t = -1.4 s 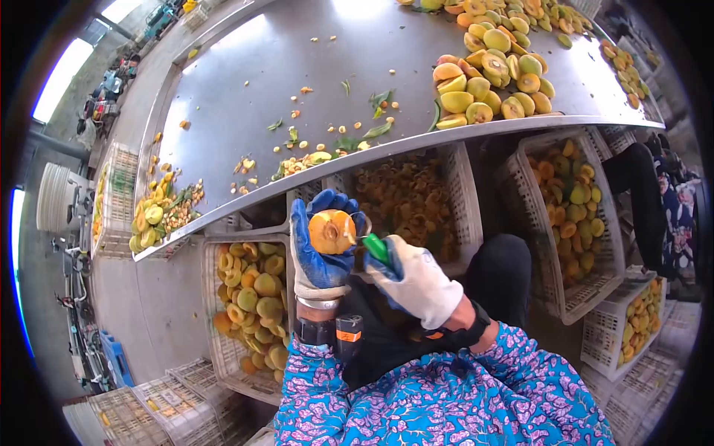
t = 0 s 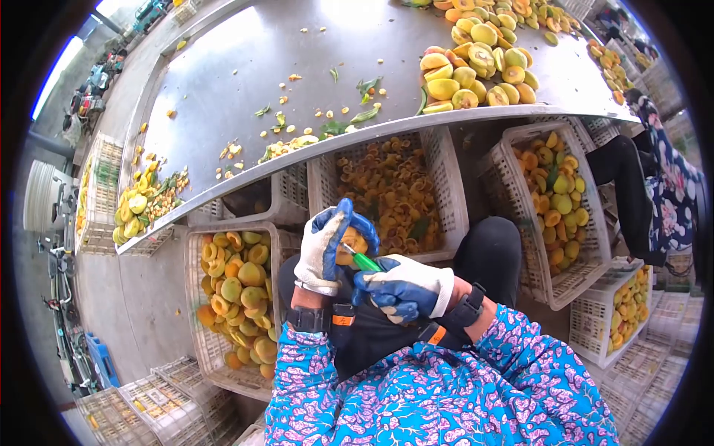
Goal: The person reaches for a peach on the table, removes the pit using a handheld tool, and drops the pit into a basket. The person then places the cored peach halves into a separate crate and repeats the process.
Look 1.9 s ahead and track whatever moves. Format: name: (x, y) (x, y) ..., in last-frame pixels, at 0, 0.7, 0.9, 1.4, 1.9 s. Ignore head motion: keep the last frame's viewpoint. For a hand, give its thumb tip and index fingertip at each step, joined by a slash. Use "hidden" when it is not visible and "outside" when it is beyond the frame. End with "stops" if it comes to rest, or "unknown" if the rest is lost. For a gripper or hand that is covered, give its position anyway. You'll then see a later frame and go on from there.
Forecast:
yellow peach half: (351, 244) (357, 233) (353, 231) (324, 225) hidden
green-handled pitting tool: (365, 262) (364, 251) (361, 248) (402, 240) (454, 182)
left hand: (343, 203)/(363, 226) (346, 192)/(366, 212) (335, 190)/(359, 209) (289, 195)/(322, 195) (207, 230)/(201, 227)
right hand: (360, 276)/(357, 294) (369, 258)/(367, 275) (368, 258)/(371, 273) (401, 246)/(403, 249) (456, 197)/(461, 196)

